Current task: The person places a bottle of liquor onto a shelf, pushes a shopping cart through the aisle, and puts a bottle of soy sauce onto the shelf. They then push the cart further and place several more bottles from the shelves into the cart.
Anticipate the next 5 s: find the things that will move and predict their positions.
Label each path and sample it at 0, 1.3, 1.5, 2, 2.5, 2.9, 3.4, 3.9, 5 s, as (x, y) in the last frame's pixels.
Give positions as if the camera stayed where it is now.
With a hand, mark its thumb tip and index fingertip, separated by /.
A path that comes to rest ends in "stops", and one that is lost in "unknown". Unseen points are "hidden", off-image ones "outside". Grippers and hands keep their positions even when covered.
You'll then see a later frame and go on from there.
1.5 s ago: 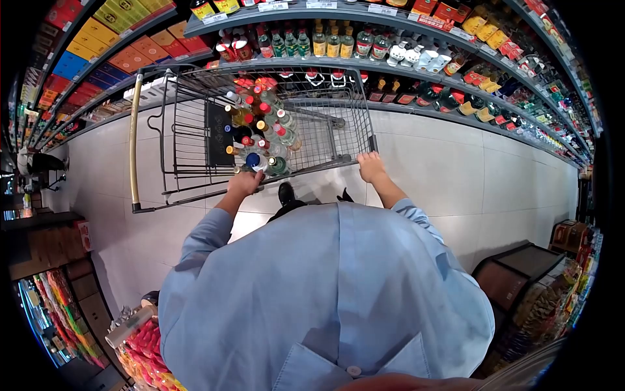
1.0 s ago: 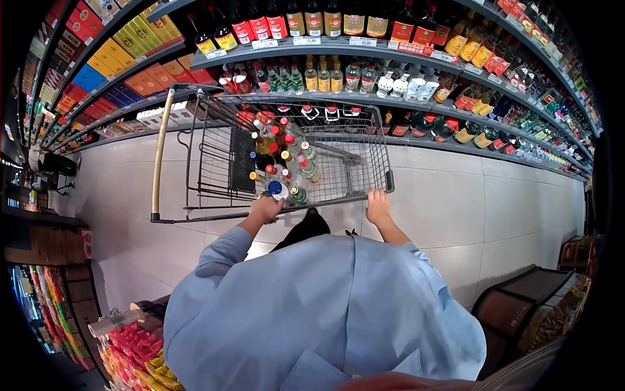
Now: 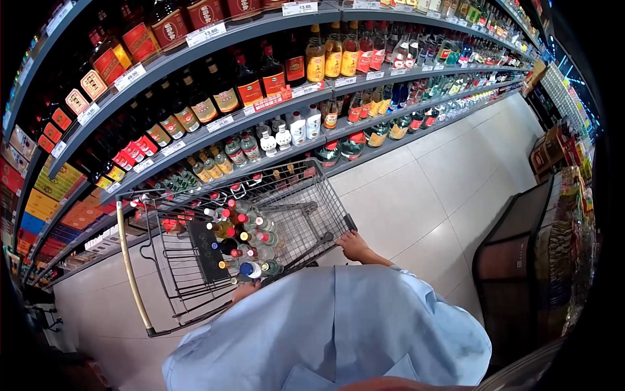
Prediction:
wire shopping cart with yellow handle: (239, 239) (339, 199) (351, 190) (371, 180) (360, 169) (360, 167) (347, 165) (366, 137) (366, 137)
clear liquor bottle with red cap and orange label: (270, 239) (270, 239) (270, 239) (270, 239) (270, 239) (374, 175) (362, 168) (372, 128) (394, 99)
left hand: (258, 280)/(254, 288) (336, 239)/(324, 250) (349, 230)/(338, 242) (374, 193)/(367, 188) (377, 180)/(372, 176) (376, 175)/(370, 170) (363, 171)/(357, 168) (358, 95)/(353, 95) (389, 60)/(384, 65)
right hand: (344, 249)/(338, 243) (404, 209)/(396, 195) (410, 202)/(403, 189) (421, 193)/(420, 184) (425, 184)/(423, 182) (424, 180)/(422, 178) (414, 176)/(406, 177) (379, 134)/(371, 147) (397, 107)/(387, 117)

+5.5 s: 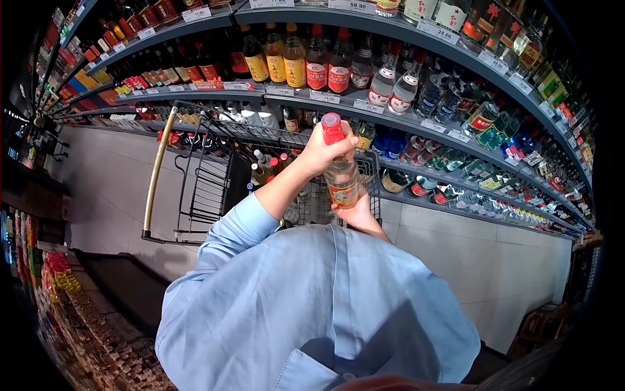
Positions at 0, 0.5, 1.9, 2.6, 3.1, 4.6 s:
clear liquor bottle with red cap and orange label: (340, 172) (332, 175) (324, 187) (318, 172) (321, 199) (303, 212)
left hand: (357, 141)/(347, 145) (347, 146)/(338, 151) (345, 168)/(337, 169) (337, 135)/(327, 135) (342, 191)/(334, 190) (305, 207)/(306, 200)
right hand: (355, 179)/(336, 180) (346, 178)/(329, 181) (329, 189)/(326, 175) (312, 193)/(320, 160) (321, 215)/(323, 192) (360, 218)/(360, 211)

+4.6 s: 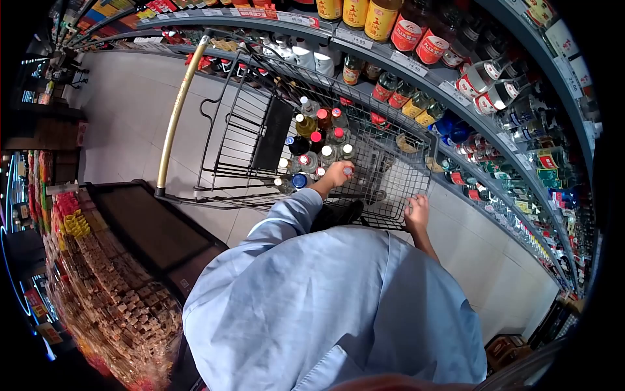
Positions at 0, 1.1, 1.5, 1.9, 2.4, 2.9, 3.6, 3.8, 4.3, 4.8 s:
wire shopping cart with yellow handle: (312, 147) (307, 146) (299, 143) (287, 148) (276, 151) (256, 145) (237, 147) (230, 148) (217, 149) (218, 152)
clear liquor bottle with red cap and orange label: (345, 179) (248, 180) stops
left hand: (350, 177)/(353, 170) (271, 186)/(268, 177) (271, 190)/(267, 185) (262, 207)/(261, 199) (245, 223)/(249, 206) (227, 218)/(224, 200) (232, 193)/(228, 192) (224, 191)/(220, 192) (207, 187)/(205, 188) (201, 183)/(199, 184)
right hand: (406, 208)/(407, 200) (418, 208)/(428, 193) (407, 222)/(425, 210) (403, 222)/(421, 216) (390, 230)/(409, 222) (377, 230)/(391, 220) (364, 221)/(373, 220) (362, 218)/(366, 221) (346, 215)/(350, 217) (315, 217)/(319, 212)

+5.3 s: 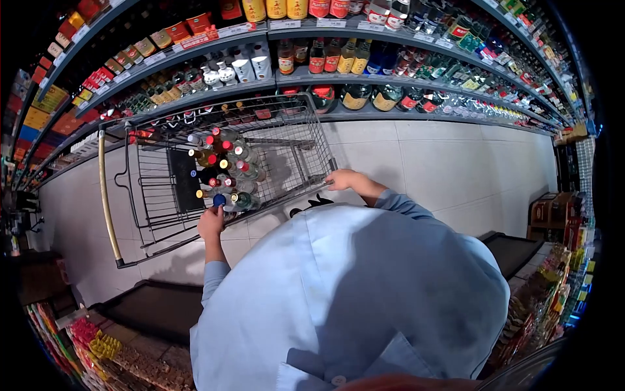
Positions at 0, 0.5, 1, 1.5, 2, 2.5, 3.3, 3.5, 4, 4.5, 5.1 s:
wire shopping cart with yellow handle: (223, 171) (235, 163) (261, 159) (289, 166) (315, 168) (330, 159) (351, 147) (357, 145) (387, 142) (408, 136) (415, 127)
left hand: (221, 207)/(217, 212) (235, 199)/(229, 208) (256, 195)/(250, 205) (282, 203)/(276, 213) (308, 207)/(301, 215) (329, 201)/(321, 210) (370, 187)/(359, 194) (380, 187)/(367, 192) (398, 182)/(384, 188) (408, 179)/(392, 183) unknown
right hand: (329, 189)/(327, 182) (348, 182)/(340, 175) (364, 183)/(358, 172) (386, 190)/(378, 183) (403, 191)/(396, 185) (414, 189)/(410, 182) (425, 185)/(425, 171) (433, 183)/(433, 169) (450, 173)/(445, 162) (463, 169)/(457, 154) (470, 166)/(465, 151)

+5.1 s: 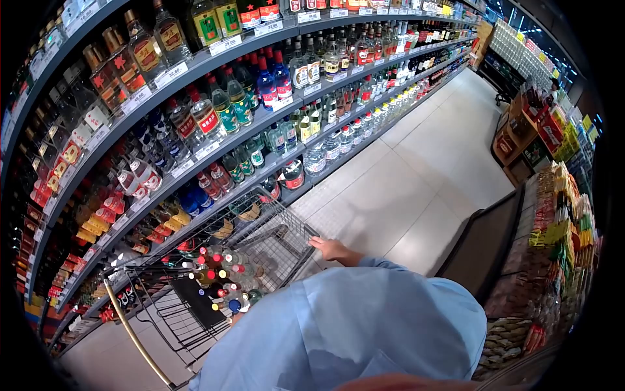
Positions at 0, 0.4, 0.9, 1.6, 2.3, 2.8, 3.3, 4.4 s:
wire shopping cart with yellow handle: (217, 274) (222, 266) (227, 267) (230, 265) (233, 261) (236, 261) (237, 263) (249, 255)
right hand: (326, 252)/(310, 241) (325, 242)/(317, 237) (328, 235)/(320, 230) (332, 232)/(327, 228) (336, 229)/(331, 230) (336, 229)/(334, 228) (334, 226)/(333, 227) (339, 231)/(335, 231)

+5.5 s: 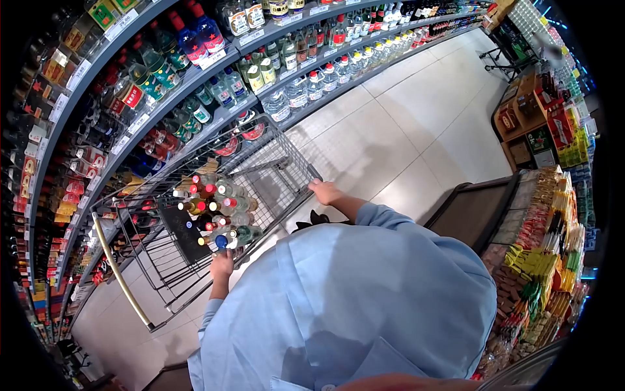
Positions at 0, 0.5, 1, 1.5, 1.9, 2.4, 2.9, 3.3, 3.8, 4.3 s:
wire shopping cart with yellow handle: (213, 213) (227, 200) (260, 179) (293, 154) (311, 143) (325, 120) (325, 110) (331, 114) (338, 102) (329, 106)
left hand: (229, 249)/(228, 255) (252, 236)/(250, 246) (280, 217)/(276, 229) (310, 195)/(298, 203) (330, 177)/(322, 186) (346, 159)/(340, 171) (351, 151)/(347, 164) (355, 142)/(350, 157) (366, 115)/(360, 121) (352, 109)/(344, 107)
right hand: (318, 192)/(308, 188) (340, 190)/(332, 173) (371, 172)/(358, 156) (394, 158)/(380, 141) (399, 141)/(388, 122) (410, 127)/(398, 110) (410, 113)/(400, 101) (405, 107)/(398, 105) (398, 97)/(394, 98) (367, 97)/(359, 94)

